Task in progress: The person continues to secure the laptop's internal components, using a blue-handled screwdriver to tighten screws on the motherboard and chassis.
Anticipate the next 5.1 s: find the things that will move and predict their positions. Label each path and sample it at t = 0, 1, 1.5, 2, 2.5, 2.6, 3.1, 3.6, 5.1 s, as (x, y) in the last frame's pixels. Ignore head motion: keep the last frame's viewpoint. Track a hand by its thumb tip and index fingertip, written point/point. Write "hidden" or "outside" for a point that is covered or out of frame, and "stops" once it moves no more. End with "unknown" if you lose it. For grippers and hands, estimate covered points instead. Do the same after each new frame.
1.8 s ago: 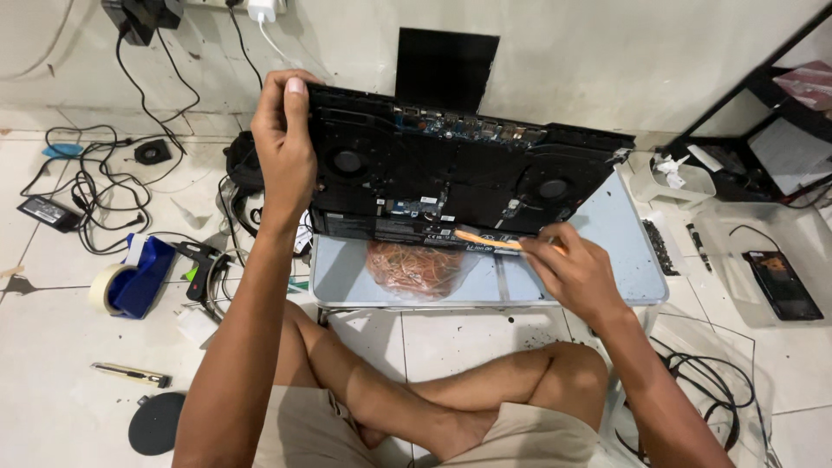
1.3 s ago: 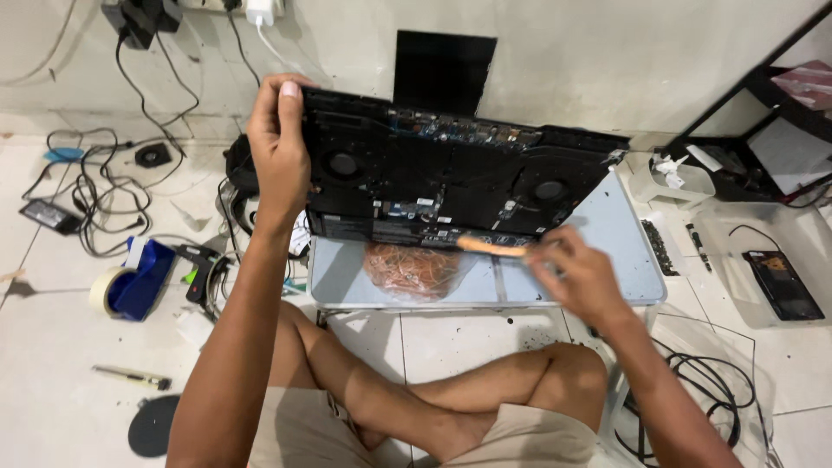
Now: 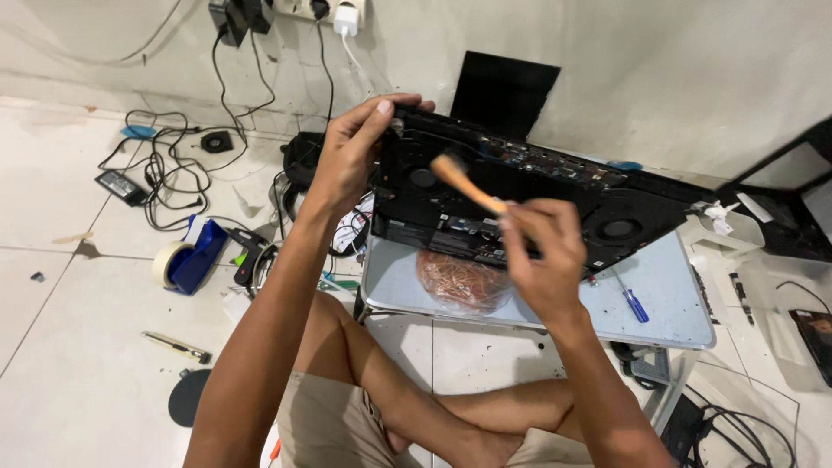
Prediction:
orange toothbrush: (487, 202) (483, 157) (525, 197) (493, 194) (541, 205) (508, 194) (528, 204) (554, 210) (739, 240)
left hand: (395, 109)/(421, 100) (391, 114)/(412, 108) (399, 119)/(417, 116) (398, 114)/(418, 111) (397, 114)/(418, 115) (398, 114)/(417, 112) (397, 115)/(416, 113) (393, 113)/(412, 112) (390, 110)/(406, 108)
right hand: (499, 230)/(500, 221) (513, 184)/(514, 177) (537, 226)/(538, 213) (498, 226)/(499, 214) (545, 239)/(546, 231) (525, 234)/(528, 220) (550, 248)/(554, 234) (567, 248)/(571, 237) (717, 275)/(730, 270)

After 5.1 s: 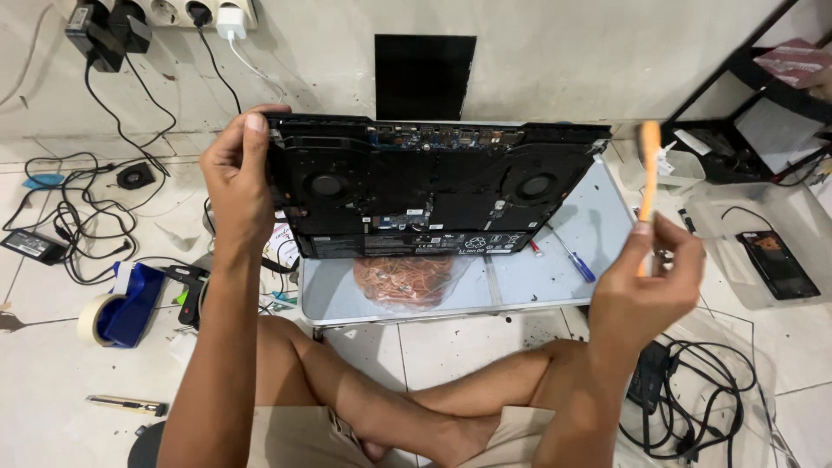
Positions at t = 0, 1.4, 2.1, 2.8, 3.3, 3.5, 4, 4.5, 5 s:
black laptop with exposed internals: (430, 189) (376, 190) (299, 208) (312, 173) (300, 174) (272, 194) hidden hidden hidden
orange toothbrush: (647, 198) (341, 182) (364, 179) (380, 191) (346, 189) (392, 191) (480, 181) (624, 189) (601, 174)
left hand: (258, 124)/(282, 117) (264, 121)/(286, 111) (266, 125)/(287, 113) (260, 132)/(284, 124) (260, 131)/(282, 120) (261, 129)/(284, 119) (261, 130)/(286, 120) (262, 122)/(293, 120) (369, 121)/(358, 143)
right hand: (633, 236)/(644, 229) (358, 216)/(361, 204) (386, 213)/(387, 202) (400, 230)/(397, 214) (373, 225)/(367, 207) (405, 226)/(405, 210) (486, 224)/(496, 206) (621, 211)/(591, 195) (577, 195)/(572, 186)

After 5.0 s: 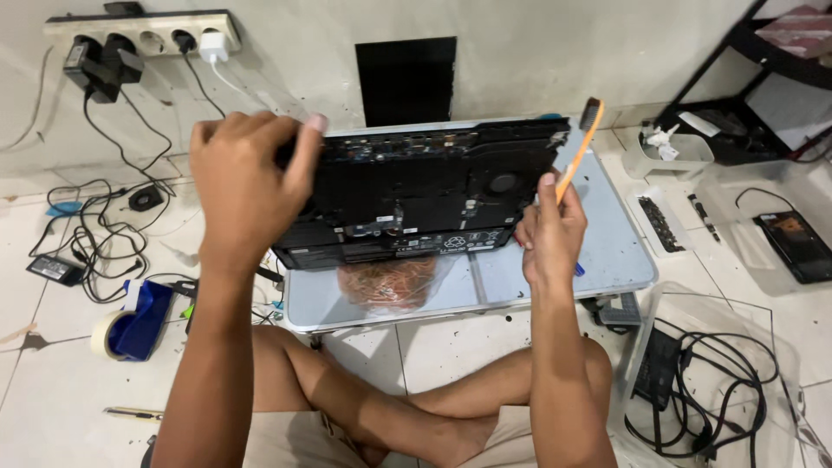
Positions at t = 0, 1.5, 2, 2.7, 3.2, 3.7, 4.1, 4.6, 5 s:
orange toothbrush: (573, 164) (457, 230) (503, 203) (536, 198) (570, 196) (561, 204) (554, 238) (513, 262) (510, 274)
left hand: (313, 130)/(308, 153) (391, 157)/(372, 112) (410, 187)/(382, 110) (425, 174)/(407, 115) (468, 148)/(439, 116) (461, 157)/(437, 126) (453, 158)/(439, 127) (449, 159)/(439, 125) (446, 159)/(437, 127)
right hand: (550, 187)/(547, 178) (477, 236)/(476, 228) (517, 221)/(516, 210) (544, 221)/(544, 214) (569, 205)/(563, 210) (567, 204)/(562, 210) (556, 242)/(553, 248) (521, 264)/(519, 268) (517, 271)/(516, 279)

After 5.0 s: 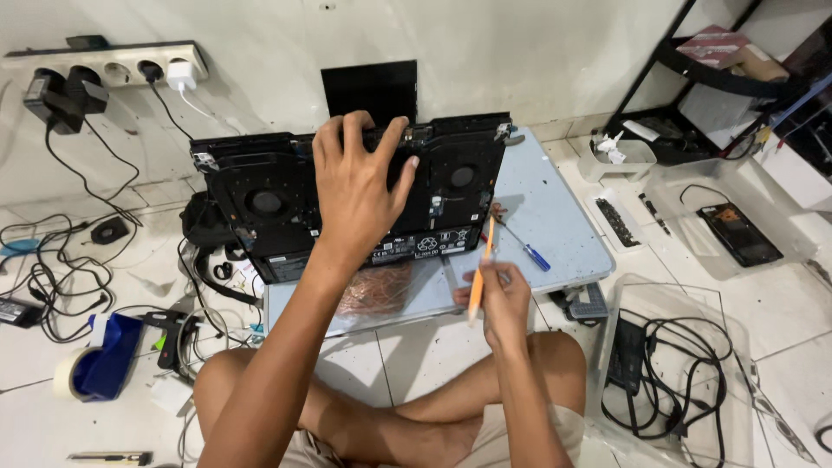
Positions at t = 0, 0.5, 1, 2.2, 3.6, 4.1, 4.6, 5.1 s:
orange toothbrush: (482, 270) (470, 270) (438, 281) (429, 268) (472, 206) (461, 210) (472, 196) (484, 182)
left hand: (413, 163)/(402, 134) (411, 166)/(403, 132) (407, 165)/(403, 133) (402, 168)/(404, 133) (404, 195)/(405, 133) stops
right hand: (488, 267)/(488, 275) (476, 272)/(478, 275) (441, 286)/(443, 286) (428, 281)/(432, 280) (461, 230)/(468, 223) (469, 224)/(476, 218) (469, 219)/(475, 211) (476, 212)/(483, 202)

